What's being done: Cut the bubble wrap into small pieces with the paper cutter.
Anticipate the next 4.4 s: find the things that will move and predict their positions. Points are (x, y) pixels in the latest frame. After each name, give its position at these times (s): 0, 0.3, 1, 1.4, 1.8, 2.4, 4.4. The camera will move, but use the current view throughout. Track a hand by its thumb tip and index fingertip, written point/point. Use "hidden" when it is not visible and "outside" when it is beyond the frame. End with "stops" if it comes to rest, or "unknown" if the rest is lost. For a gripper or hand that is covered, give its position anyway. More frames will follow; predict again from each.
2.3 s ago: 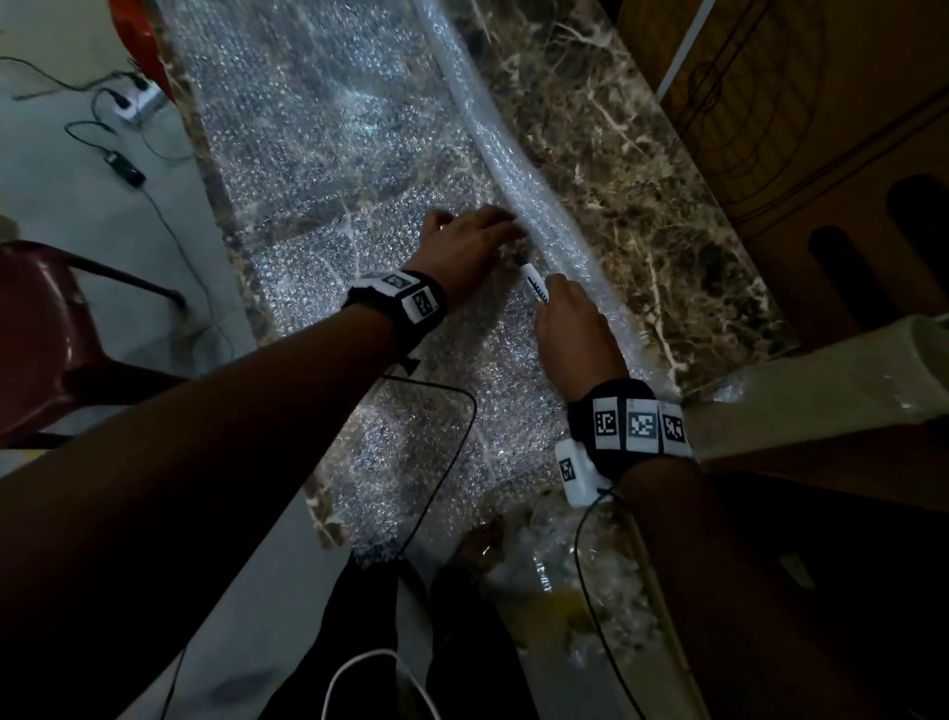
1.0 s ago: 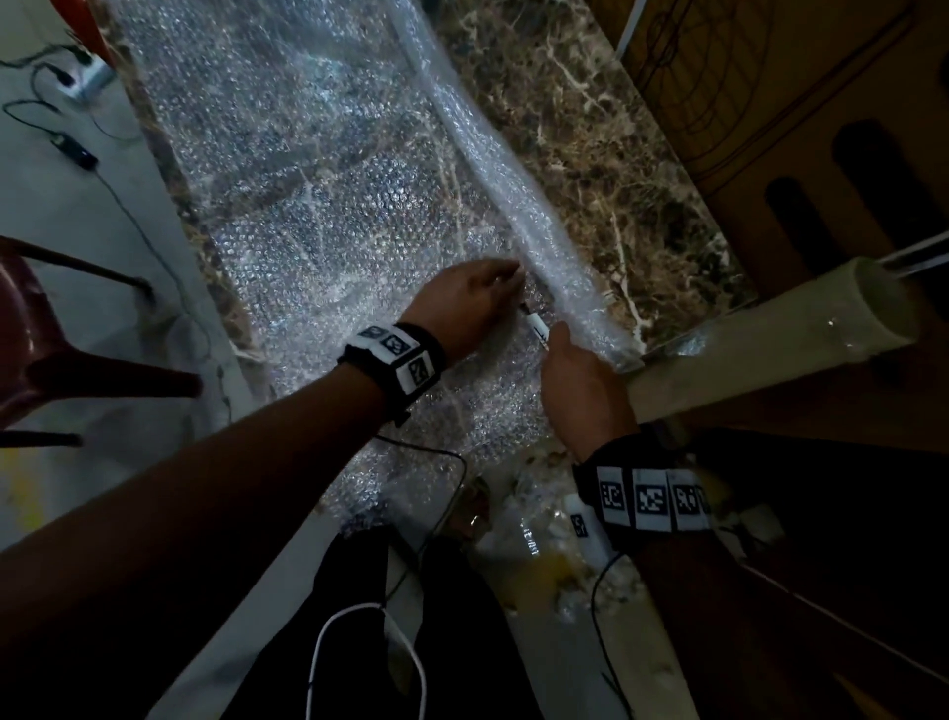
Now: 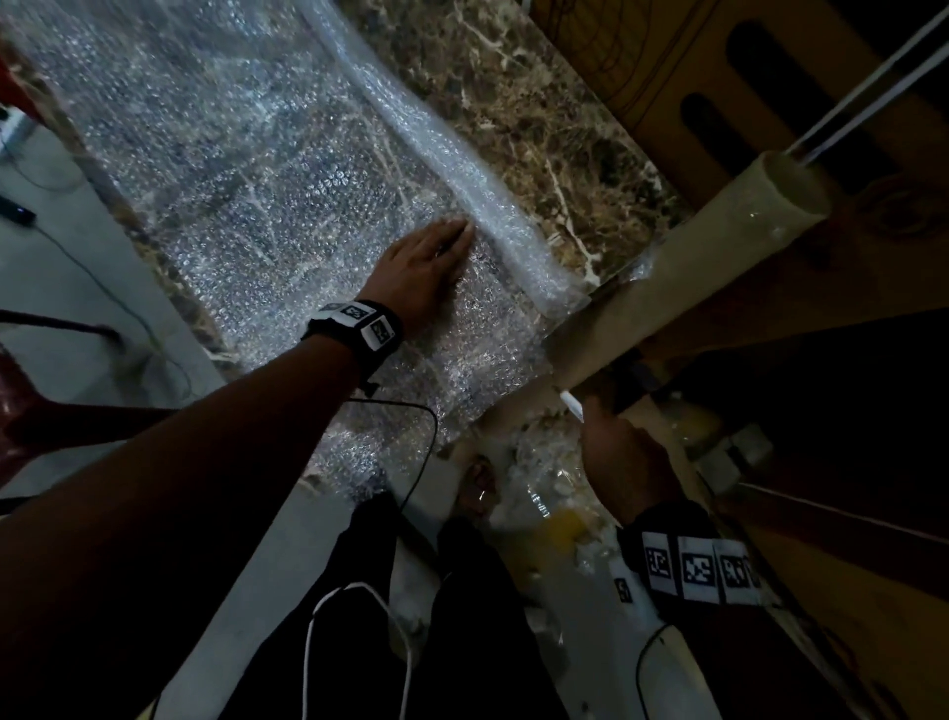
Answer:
white paper cutter: (572, 405) (587, 407) (534, 311) (532, 313) (538, 326) (542, 359) (253, 246)
left hand: (454, 270)/(467, 233) (501, 295)/(478, 230) (484, 298)/(491, 255) (487, 314)/(493, 265) (488, 312)/(493, 262) (435, 263)/(449, 211) (344, 179)/(393, 152)
right hand: (596, 423)/(588, 401) (597, 437)/(600, 420) (551, 333)/(551, 318) (552, 334)/(549, 315) (560, 349)/(551, 316) (535, 393)/(546, 377) (218, 265)/(276, 262)

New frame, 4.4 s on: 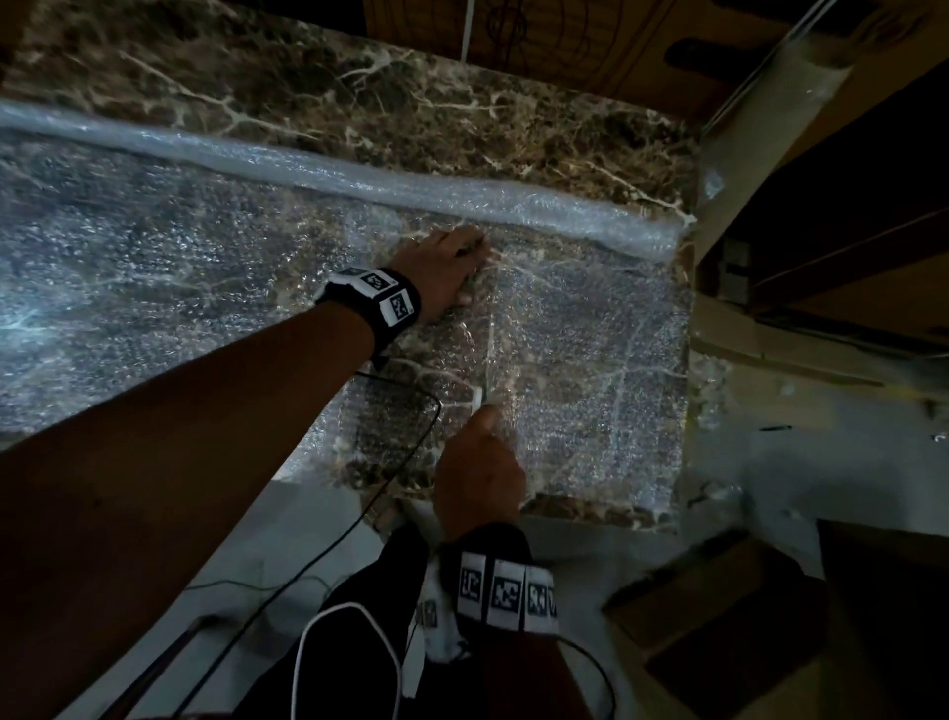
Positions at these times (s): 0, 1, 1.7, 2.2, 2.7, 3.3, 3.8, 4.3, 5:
white paper cutter: (477, 399) (489, 523) (564, 428) (528, 373) (519, 403) (537, 418) (567, 417) (599, 416) (636, 424)
small stack of bubble wrap pieces: (586, 379) (586, 379) (608, 397) (603, 396) (604, 416) (608, 441) (618, 441) (628, 441) (606, 469)
left hand: (462, 294)/(486, 242) (467, 377)/(480, 337) (464, 398)/(471, 345) (519, 258)/(521, 233) (485, 262)/(528, 234) (560, 309)/(588, 289) (617, 290)/(647, 277) (619, 279)/(667, 271) (625, 295)/(678, 284)
right hand: (470, 437)/(506, 395) (481, 551)/(503, 526) (543, 459)/(570, 408) (515, 396)/(541, 357) (509, 416)/(534, 384) (532, 435)/(559, 394) unknown

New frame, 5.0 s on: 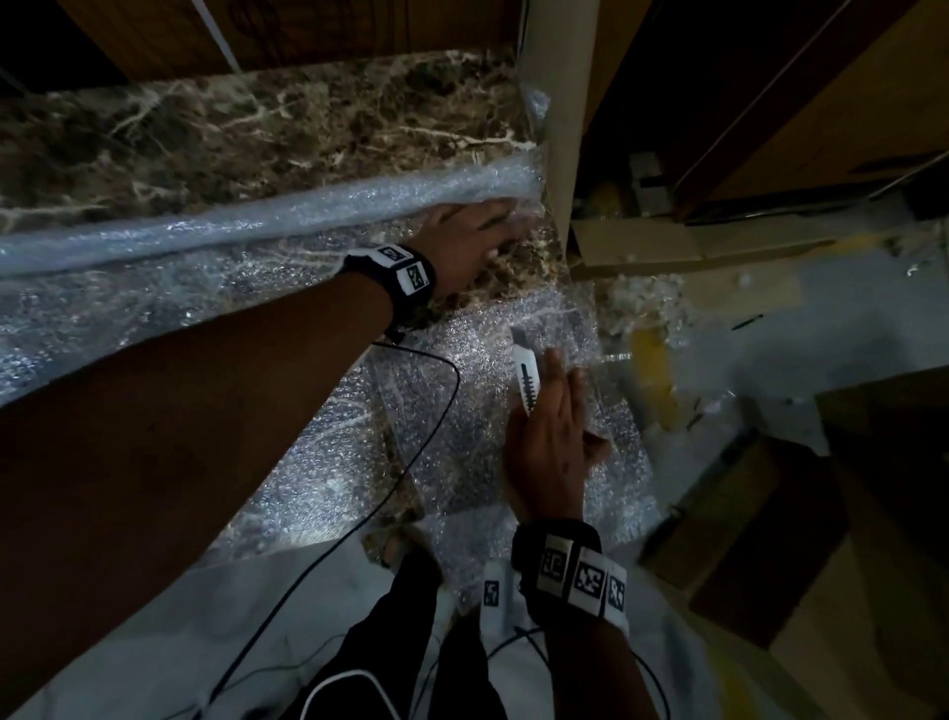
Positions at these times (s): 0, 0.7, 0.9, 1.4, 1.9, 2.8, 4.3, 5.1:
white paper cutter: (528, 379) (615, 387) (625, 394) (608, 424) (595, 422) (396, 349) (269, 333) (177, 269)
small stack of bubble wrap pieces: (512, 438) (507, 431) (513, 428) (498, 438) (477, 438) (290, 387) (299, 404) (299, 403)
left hand: (484, 250)/(529, 218) (460, 451)/(392, 446) (448, 453)/(418, 457) (401, 444)/(350, 424) (373, 455)/(394, 413) (173, 418)/(131, 350) (188, 375)/(158, 317) (127, 337)/(95, 289)
right hand: (525, 397)/(543, 360) (586, 417)/(629, 413) (581, 419)/(629, 415) (572, 460)/(621, 443) (523, 457)/(580, 445) (347, 390)/(381, 393) (268, 359)/(288, 324) (195, 274)/(198, 264)

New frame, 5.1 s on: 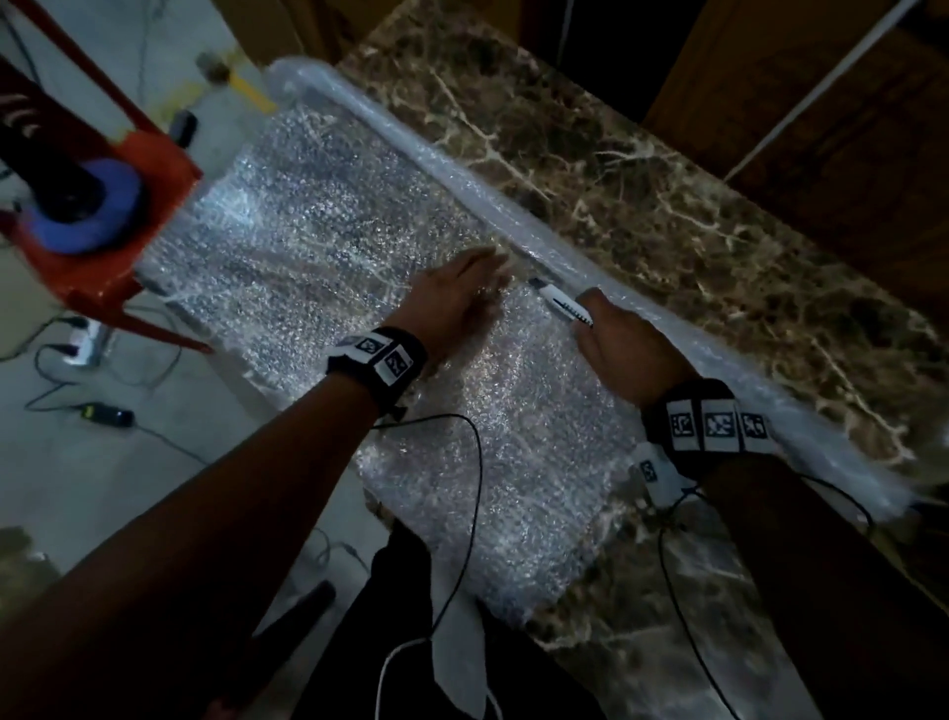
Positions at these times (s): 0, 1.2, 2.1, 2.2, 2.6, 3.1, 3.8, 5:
white paper cutter: (565, 304) (580, 326) (653, 390) (668, 402) (711, 444) (736, 470) (493, 342) (433, 376)
left hand: (483, 305)/(500, 262) (481, 321)/(517, 267) (560, 367)/(569, 311) (560, 369)/(569, 312) (561, 371)/(565, 314) (575, 373)/(571, 314) (477, 291)/(515, 271) (488, 286)/(527, 259)
right hand: (575, 322)/(578, 311) (607, 346)/(598, 318) (672, 416)/(669, 378) (685, 426)/(682, 391) (736, 468)/(731, 444) (758, 497)/(755, 460) (469, 344)/(483, 355) (401, 389)/(411, 403)

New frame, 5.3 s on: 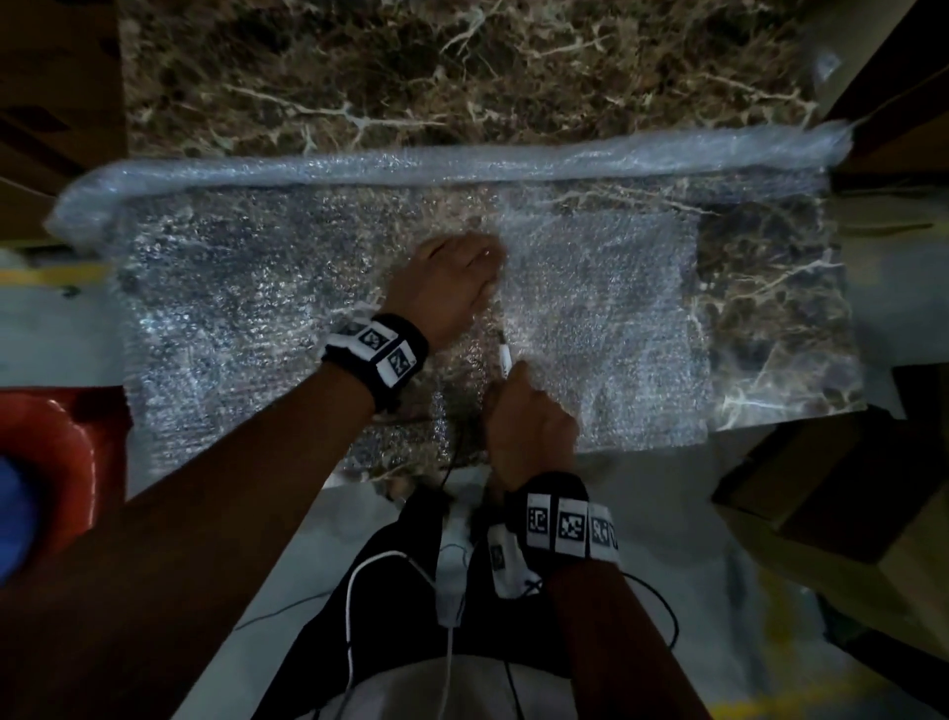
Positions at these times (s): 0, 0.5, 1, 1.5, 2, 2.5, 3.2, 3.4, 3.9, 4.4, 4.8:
white paper cutter: (506, 359) (509, 352) (509, 393) (511, 435) (517, 489) (539, 373) (545, 284) (529, 267) (535, 299) (544, 309) (618, 286)
small stack of bubble wrap pieces: (603, 330) (603, 330) (603, 330) (603, 330) (603, 330) (603, 330) (618, 325) (623, 320) (623, 347) (618, 365) (620, 364)
left hand: (486, 282)/(498, 255) (481, 324)/(492, 283) (485, 327)/(492, 283) (510, 378)/(501, 316) (513, 378)/(499, 317) (494, 421)/(485, 353) (460, 258)/(479, 196) (513, 242)/(514, 225) (532, 222)/(529, 191) (495, 205)/(526, 170) (592, 209)/(620, 181)
right hand: (506, 381)/(523, 359) (504, 378)/(516, 376) (506, 425)/(519, 414) (506, 468)/(529, 440) (507, 531)/(526, 516) (524, 403)/(550, 366) (538, 317)/(553, 283) (525, 295)/(537, 264) (537, 324)/(548, 278) (548, 330)/(566, 284) (613, 305)/(635, 270)

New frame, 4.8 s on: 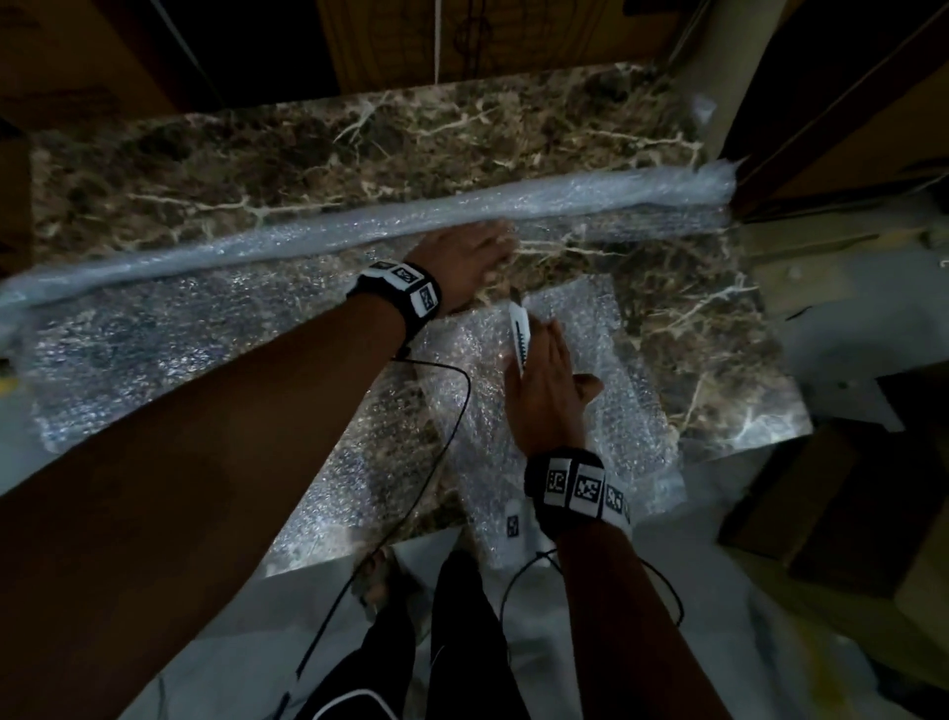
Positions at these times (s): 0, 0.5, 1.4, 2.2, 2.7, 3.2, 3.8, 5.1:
white paper cutter: (520, 336) (528, 319) (359, 236) (485, 186) (501, 237) (618, 337) (689, 344) (760, 349)
large bubble wrap sheet with rolled edge: (267, 319) (267, 319) (256, 352) (302, 323) (306, 323) (322, 327) stops
small stack of bubble wrap pieces: (549, 413) (560, 411) (581, 401) (581, 401) (581, 401) (605, 392) (652, 402) (668, 418)
left hand: (491, 264)/(515, 234) (437, 264)/(461, 231) (324, 337)/(276, 260) (405, 332)/(370, 247) (421, 322)/(371, 238) (445, 418)/(480, 376) (531, 411)/(514, 388) (482, 384)/(501, 385)
right hand: (517, 354)/(535, 317) (523, 345)/(546, 308) (354, 279)/(371, 228) (454, 224)/(499, 175) (480, 275)/(514, 235) (575, 381)/(623, 329) (665, 403)/(691, 346) (728, 422)/(677, 369)

